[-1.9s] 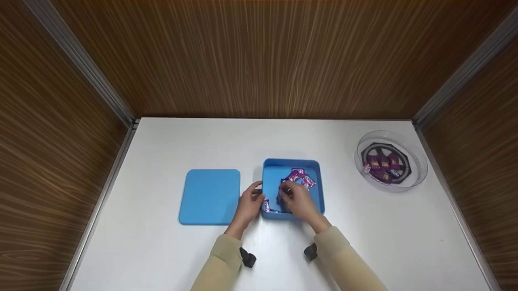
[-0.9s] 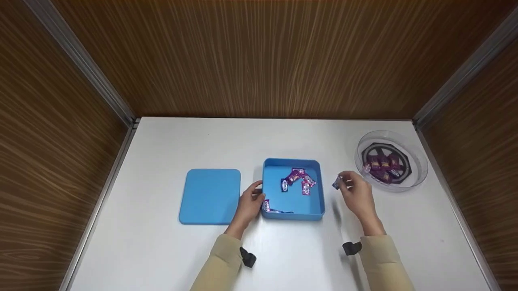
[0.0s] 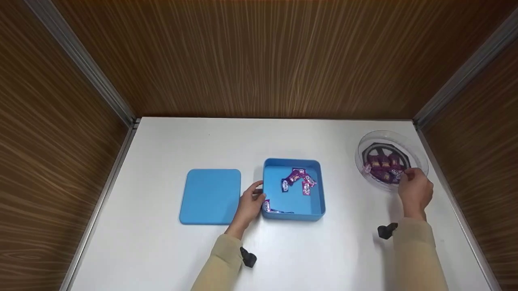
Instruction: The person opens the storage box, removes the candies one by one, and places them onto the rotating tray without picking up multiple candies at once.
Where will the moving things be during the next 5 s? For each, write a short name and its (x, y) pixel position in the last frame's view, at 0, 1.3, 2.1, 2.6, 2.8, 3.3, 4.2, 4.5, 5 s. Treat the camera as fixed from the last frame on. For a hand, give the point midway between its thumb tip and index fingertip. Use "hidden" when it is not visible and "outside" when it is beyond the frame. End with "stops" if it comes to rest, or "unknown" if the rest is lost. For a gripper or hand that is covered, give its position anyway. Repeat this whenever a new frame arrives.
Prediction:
right hand: (409, 171) (339, 171) (283, 191) (272, 197) (273, 199) (274, 201) (273, 200) (273, 200) (278, 190)

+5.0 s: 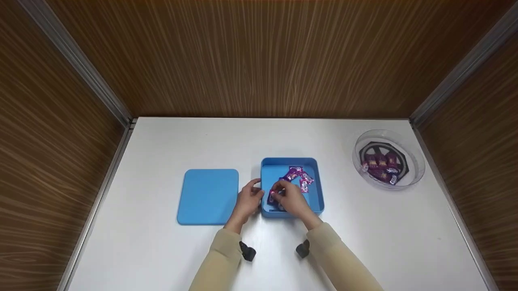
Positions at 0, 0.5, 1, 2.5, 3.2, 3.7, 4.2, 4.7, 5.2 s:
pink-purple wrapped candy: (272, 197) (284, 195) (324, 187) (398, 181) (400, 181) stops
right hand: (276, 190) (290, 189) (330, 181) (412, 176) (384, 172) (329, 181) (292, 197) (283, 204) (278, 205)

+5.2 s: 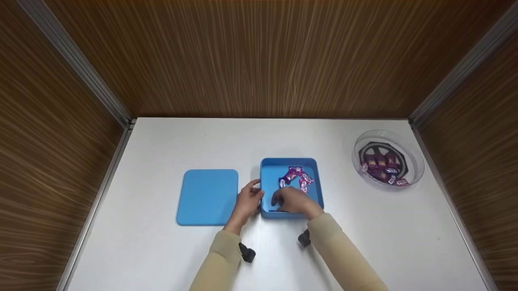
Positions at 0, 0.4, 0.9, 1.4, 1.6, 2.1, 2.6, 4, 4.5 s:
purple wrapped candy: (274, 211) (274, 210) (273, 204) (275, 200) (276, 200) (282, 196) (298, 192) (377, 166) (384, 163)
right hand: (278, 205) (274, 205) (276, 199) (280, 199) (281, 197) (287, 195) (304, 192) (386, 167) (391, 163)

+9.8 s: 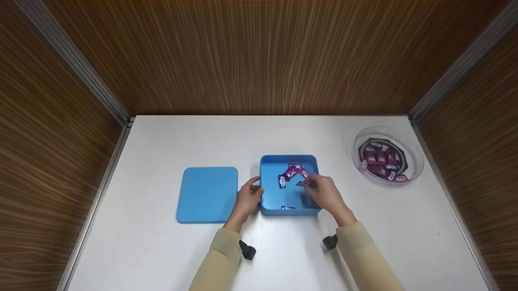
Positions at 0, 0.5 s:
pink-purple wrapped candy: (302, 184) (316, 180)
right hand: (308, 183) (325, 178)

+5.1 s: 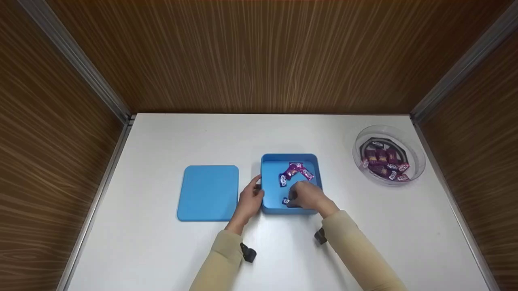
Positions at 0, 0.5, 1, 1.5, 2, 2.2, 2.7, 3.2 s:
purple wrapped candy: (287, 201) (287, 200) (287, 198) (288, 196) (291, 195) (296, 193) (310, 185) (346, 164)
right hand: (291, 201) (291, 199) (291, 198) (294, 193) (298, 192) (303, 190) (320, 183) (354, 166)

